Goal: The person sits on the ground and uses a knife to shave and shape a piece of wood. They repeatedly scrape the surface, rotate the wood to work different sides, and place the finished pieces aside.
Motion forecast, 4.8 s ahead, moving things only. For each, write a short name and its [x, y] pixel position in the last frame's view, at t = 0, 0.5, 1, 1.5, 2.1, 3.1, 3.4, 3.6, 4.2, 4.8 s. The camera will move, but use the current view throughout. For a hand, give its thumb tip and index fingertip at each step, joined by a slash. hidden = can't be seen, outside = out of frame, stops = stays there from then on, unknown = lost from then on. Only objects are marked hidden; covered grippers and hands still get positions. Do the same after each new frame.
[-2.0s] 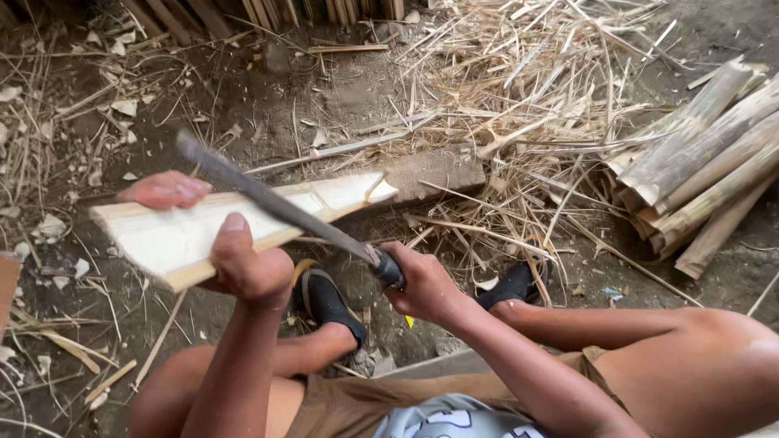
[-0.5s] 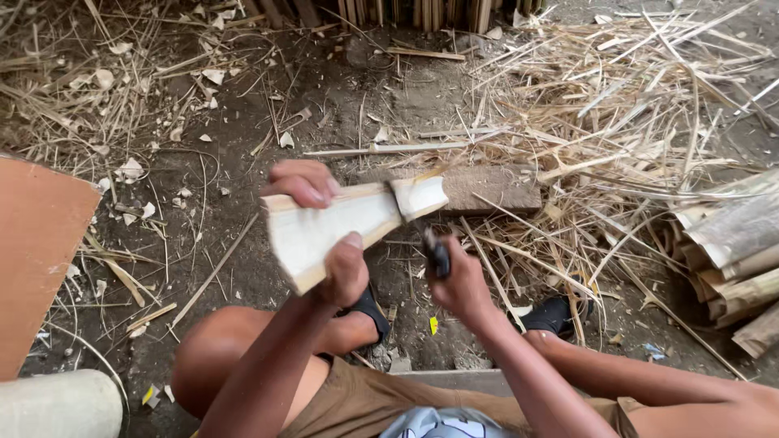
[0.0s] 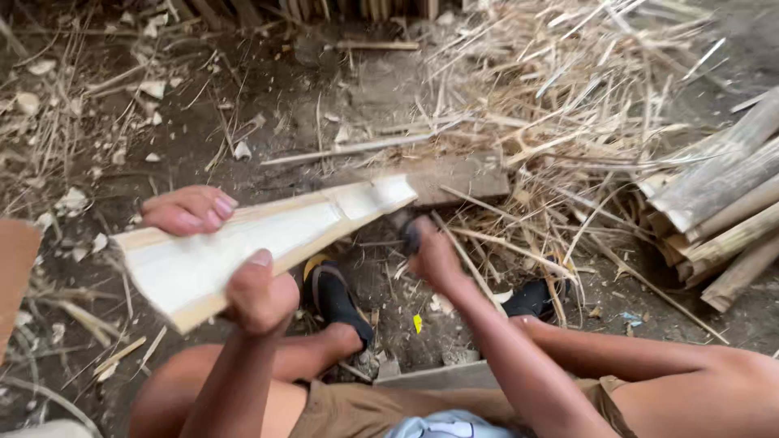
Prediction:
long knife with black handle: [396, 217] [412, 194] [433, 222] [366, 219] [414, 203] [420, 204] [367, 185] [424, 197] [406, 197] [414, 193]
split bamboo piece: [268, 241] [254, 216] [263, 204] [255, 200] [256, 202] [246, 195] [253, 180] [253, 185] [255, 186] [228, 160]
left hand: [261, 256]/[244, 250] [231, 233]/[177, 196] [217, 190]/[207, 140] [202, 189]/[217, 151] [192, 196]/[196, 155] [184, 193]/[217, 163] [218, 176]/[249, 143] [202, 179]/[229, 144] [214, 186]/[255, 163] [176, 144]/[211, 122]
right hand: [411, 250]/[409, 232] [434, 246]/[436, 235] [453, 270]/[456, 254] [388, 262]/[393, 268] [423, 238]/[427, 245] [432, 233]/[440, 257] [402, 259]/[412, 265] [434, 228]/[429, 252] [430, 239]/[433, 264] [422, 219]/[420, 237]

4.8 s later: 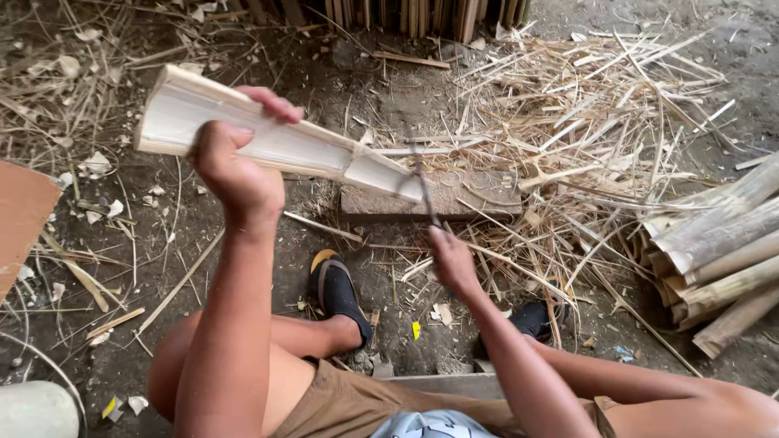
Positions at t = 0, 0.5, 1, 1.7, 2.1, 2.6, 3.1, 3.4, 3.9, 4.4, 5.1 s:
long knife with black handle: [430, 207] [423, 233] [358, 210] [424, 222] [380, 186] [407, 210] [423, 214] [438, 235] [431, 228] [502, 112] [556, 119]
split bamboo piece: [280, 144] [300, 172] [285, 153] [267, 141] [308, 129] [269, 127] [266, 125] [359, 88] [272, 98] [231, 155] [236, 150]
left hand: [239, 123]/[271, 108] [321, 141]/[291, 154] [308, 127]/[272, 133] [272, 110]/[243, 105] [351, 101]/[282, 88] [258, 64]/[200, 57] [249, 68]/[212, 73] [406, 135]/[362, 105] [355, 125]/[358, 120] [295, 150]/[306, 149] [317, 151]/[325, 151]
right hand: [434, 231]/[430, 249] [434, 262]/[436, 288] [409, 283]/[415, 295] [435, 248]/[442, 269] [417, 281]/[418, 290] [416, 239]/[413, 256] [430, 240]/[428, 257] [456, 256]/[449, 280] [436, 288]/[443, 265] [449, 192]/[466, 180] [454, 201]/[459, 197]

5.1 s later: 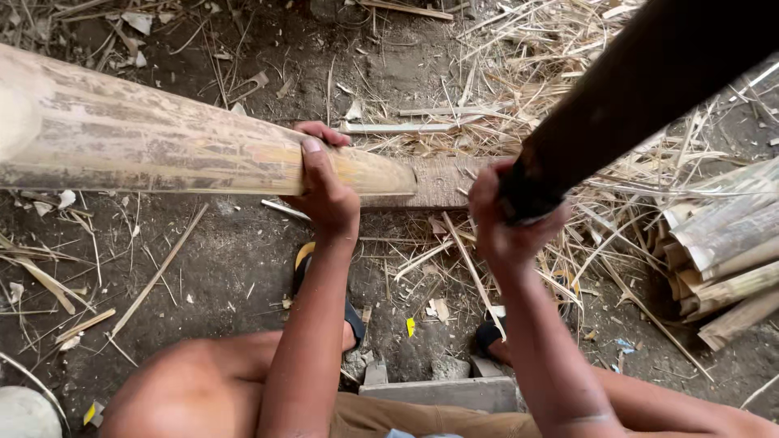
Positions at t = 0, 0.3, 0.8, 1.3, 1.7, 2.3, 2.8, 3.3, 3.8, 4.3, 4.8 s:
long knife with black handle: [621, 103] [413, 173] [419, 165] [541, 119] [443, 125] [431, 155] [407, 166] stops
split bamboo piece: [207, 148] [208, 147] [211, 154] [212, 164] [218, 147] [260, 162] [498, 123] [764, 301] [755, 293] stops
left hand: [314, 143]/[324, 141] [320, 143]/[321, 141] [295, 150]/[308, 141] [308, 149]/[315, 141] [314, 148]/[322, 141] [303, 139]/[320, 141] [544, 218]/[531, 206] [670, 346]/[680, 321] outside outside [687, 204]/[669, 176]
right hand: [480, 202]/[487, 196] [426, 242]/[427, 235] [420, 235]/[423, 227] [440, 207]/[448, 205] [433, 227]/[441, 227] [436, 230]/[453, 175] [570, 308]/[594, 260] [680, 332]/[721, 355] outside outside [625, 344]/[647, 332]

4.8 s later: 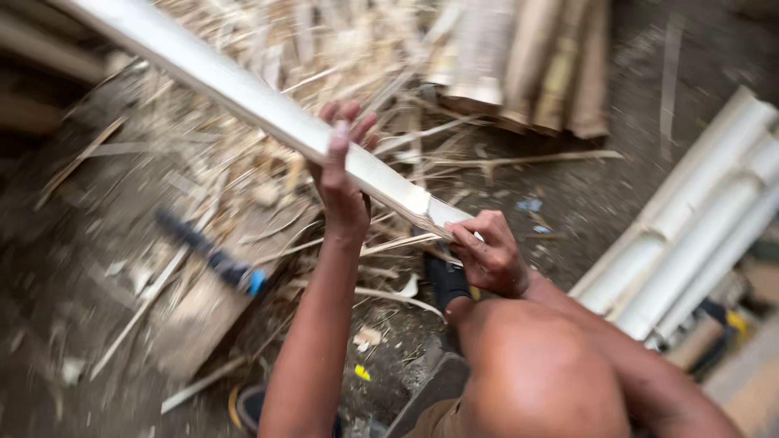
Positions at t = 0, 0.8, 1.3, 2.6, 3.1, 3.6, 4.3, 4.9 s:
long knife with black handle: [209, 252] [227, 217] [124, 281] [215, 277] [300, 255] [44, 411] [101, 399] [118, 371]
split bamboo piece: [280, 116] outside outside outside outside hidden hidden hidden
left hand: [348, 132]/[339, 110] outside outside outside outside outside outside outside
right hand: [455, 241]/[448, 224] [275, 243]/[257, 211] [225, 336]/[229, 297] [287, 305]/[295, 297] [353, 285]/[355, 268] outside/[196, 423] outside/[210, 422] [239, 408]/[242, 391]

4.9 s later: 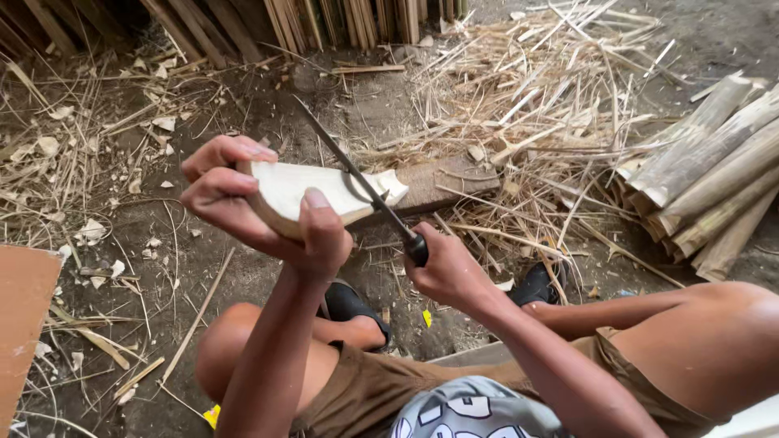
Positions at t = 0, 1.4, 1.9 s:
long knife with black handle: [363, 185] [338, 198] [376, 195]
split bamboo piece: [319, 195] [296, 182] [268, 169]
left hand: [303, 191]/[247, 187] [265, 172]/[207, 132] [233, 150]/[181, 118]
right hand: [406, 266]/[414, 257] [387, 275]/[395, 260] [406, 251]/[413, 245]

